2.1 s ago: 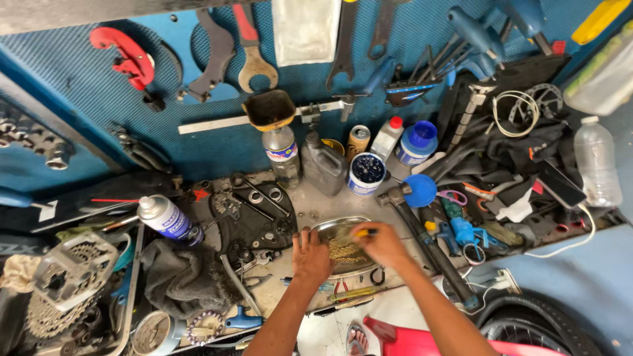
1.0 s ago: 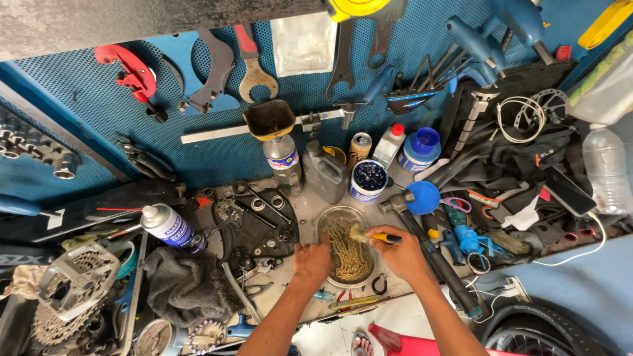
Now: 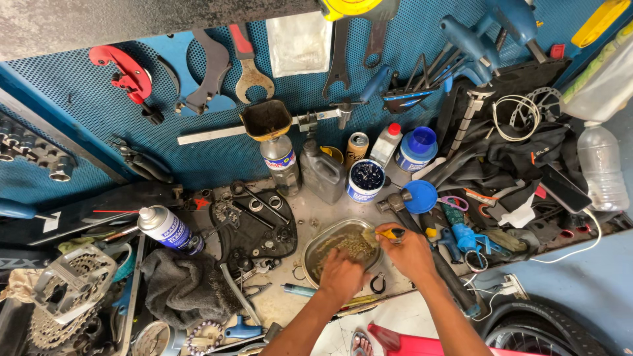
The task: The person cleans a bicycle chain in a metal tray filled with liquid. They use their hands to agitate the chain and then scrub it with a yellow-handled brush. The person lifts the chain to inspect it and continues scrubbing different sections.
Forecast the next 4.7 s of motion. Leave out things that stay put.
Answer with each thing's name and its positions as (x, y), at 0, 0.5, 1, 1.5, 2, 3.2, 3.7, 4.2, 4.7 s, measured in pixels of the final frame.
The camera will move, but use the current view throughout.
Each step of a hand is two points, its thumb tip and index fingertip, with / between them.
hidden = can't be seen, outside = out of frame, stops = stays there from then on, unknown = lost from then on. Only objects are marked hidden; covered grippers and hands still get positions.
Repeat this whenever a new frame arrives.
yellow-handled brush: (384, 234) (381, 235) (373, 227) (357, 232) (348, 229) (370, 233) (349, 253) (366, 238) (343, 247)
left hand: (370, 280)/(357, 271) (341, 270)/(329, 247) (341, 272)/(330, 250) (340, 272)/(330, 259) (335, 267)/(330, 260) (334, 271)/(329, 263) (329, 269)/(330, 263) (328, 268)/(328, 263) (327, 266)/(326, 259)
right hand: (379, 237)/(381, 231) (376, 239)/(378, 234) (366, 238)/(364, 233) (354, 240)/(355, 236) (347, 235)/(347, 230) (361, 244)/(360, 239) (352, 254)/(352, 251) (355, 251)/(355, 247) (347, 249)/(347, 245)

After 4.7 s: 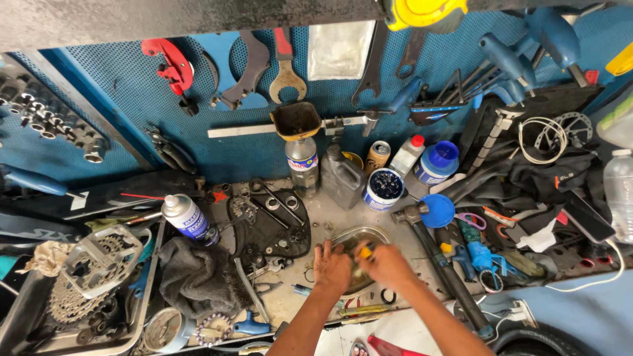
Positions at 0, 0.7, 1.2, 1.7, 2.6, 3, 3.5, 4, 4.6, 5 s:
bicycle chain: (356, 265) (356, 265) (356, 265) (356, 265) (371, 240) (373, 222) (360, 258) (364, 263) (371, 260) (374, 261)
yellow-handled brush: (364, 252) (368, 235) (380, 244) (404, 237) (431, 231) (430, 226) (417, 229) stops
left hand: (345, 269)/(344, 263) (345, 270)/(346, 263) (347, 269)/(348, 266) (351, 268)/(350, 264) (378, 254)/(360, 226) (390, 233)/(372, 213) (354, 273)/(344, 240) (346, 285)/(343, 253) (369, 283)/(368, 261) (382, 285)/(383, 274)
right hand: (369, 255)/(369, 251) (369, 239)/(370, 234) (376, 252)/(379, 250) (401, 243)/(400, 239) (423, 232)/(423, 228) (422, 225)/(424, 220) (409, 230)/(410, 226) stops

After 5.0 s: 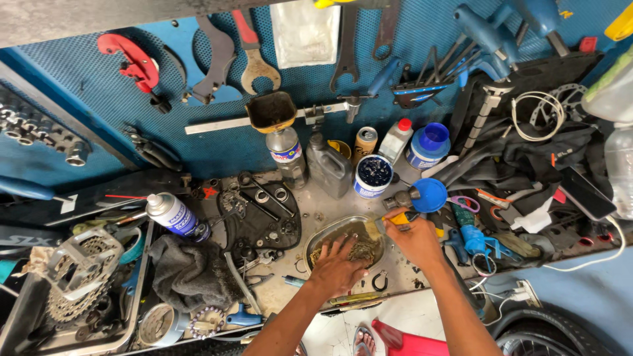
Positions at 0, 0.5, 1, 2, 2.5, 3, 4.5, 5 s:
bicycle chain: (356, 252) (341, 260) (342, 254) (342, 254) (342, 254) (346, 254) (333, 251) (333, 251)
yellow-handled brush: (394, 221) (369, 236) (357, 234) (369, 235) (361, 249) (369, 237) (361, 226) (353, 238)
left hand: (364, 276)/(367, 264) (342, 279)/(325, 239) (345, 271)/(327, 250) (340, 271)/(327, 253) (328, 266)/(327, 253) (355, 279)/(357, 262) (341, 270)/(323, 249) (340, 272)/(320, 244)
right hand: (386, 223)/(387, 219) (361, 243)/(361, 238) (353, 242)/(352, 237) (356, 247)/(358, 240) (363, 251)/(361, 245) (367, 240)/(367, 235) (359, 233)/(359, 228) (347, 245)/(347, 240)

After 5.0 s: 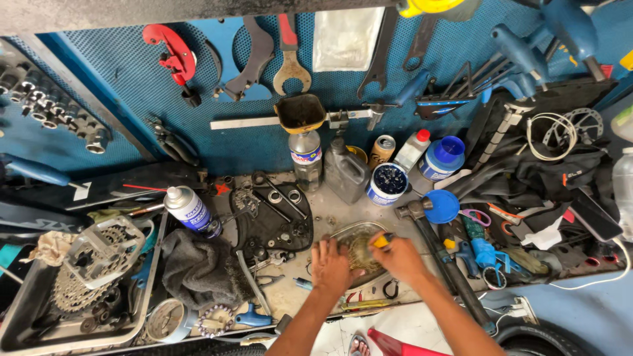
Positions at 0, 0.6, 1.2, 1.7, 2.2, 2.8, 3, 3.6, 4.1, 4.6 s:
metal tray: (357, 255) (360, 254) (362, 252) (370, 249) (365, 245) stops
yellow-handled brush: (379, 242) (372, 248) (407, 242) (413, 239) (413, 238) (386, 236) (370, 238) (382, 223) (383, 227) (395, 236)
left hand: (362, 274)/(342, 246) (353, 272)/(340, 247) (330, 251)/(328, 227) (342, 255)/(348, 254) (390, 277)/(383, 262) (365, 270)/(346, 229) (357, 265)/(348, 237) (358, 264)/(349, 241) stops
right hand: (373, 248)/(372, 243) (371, 254)/(371, 248) (403, 245)/(404, 242) (407, 241)/(408, 238) (409, 241)/(410, 237) (377, 243)/(378, 238) (367, 241)/(372, 244) (375, 230)/(375, 225) (384, 229)/(383, 225) (384, 241)/(385, 237)

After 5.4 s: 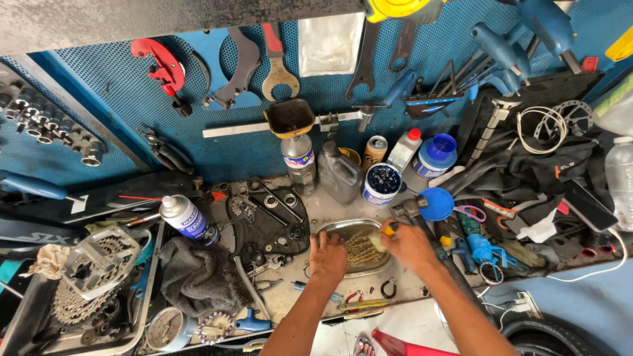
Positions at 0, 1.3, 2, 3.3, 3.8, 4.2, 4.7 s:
bicycle chain: (359, 250) (359, 250) (361, 245) (377, 204) (374, 224) (365, 220) (358, 231)
yellow-handled brush: (386, 231) (403, 234) (413, 234) (390, 266) stops
left hand: (338, 257)/(340, 246) (344, 258)/(343, 233) (344, 230)/(343, 222) (367, 164)/(365, 158) (352, 206)/(350, 197) (331, 216)/(312, 208) (361, 245)/(352, 233)
right hand: (380, 238)/(382, 235) (395, 238)/(395, 233) (403, 234)/(403, 229) (359, 211)/(358, 203) (374, 218)/(375, 211) (369, 219)/(374, 211) (349, 219)/(356, 215)

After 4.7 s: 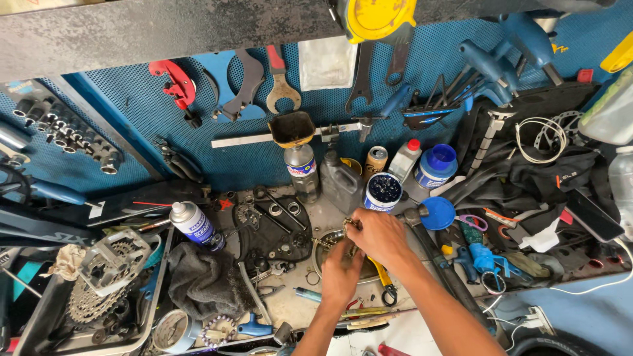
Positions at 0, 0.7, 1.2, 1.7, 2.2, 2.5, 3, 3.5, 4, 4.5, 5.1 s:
bicycle chain: (348, 235) (346, 238) (350, 249) (346, 245) (338, 242) (332, 239) (331, 231) (329, 227) (332, 234) (333, 235) (331, 229)
yellow-handled brush: (384, 275) (384, 275) (381, 266) (385, 247) (378, 251) (364, 263) (360, 267) (357, 265) (364, 272) (379, 256) (359, 270)
left hand: (360, 253)/(352, 242) (360, 254)/(357, 243) (349, 243)/(350, 234) (338, 224)/(343, 222) (329, 227)/(336, 224) (323, 224)/(329, 224) (328, 224)/(335, 223) (325, 220)/(332, 220) (319, 217)/(326, 218) (316, 216)/(325, 218) (325, 215)/(332, 217)
right hand: (347, 228)/(355, 224) (335, 212)/(345, 209) (366, 262)/(380, 250) (387, 255)/(393, 245) (369, 257)/(367, 240) (357, 267)/(354, 249) (354, 268)/(350, 250) (356, 272)/(351, 250) (363, 276)/(357, 256) (374, 262)/(371, 245) (356, 273)/(352, 257)

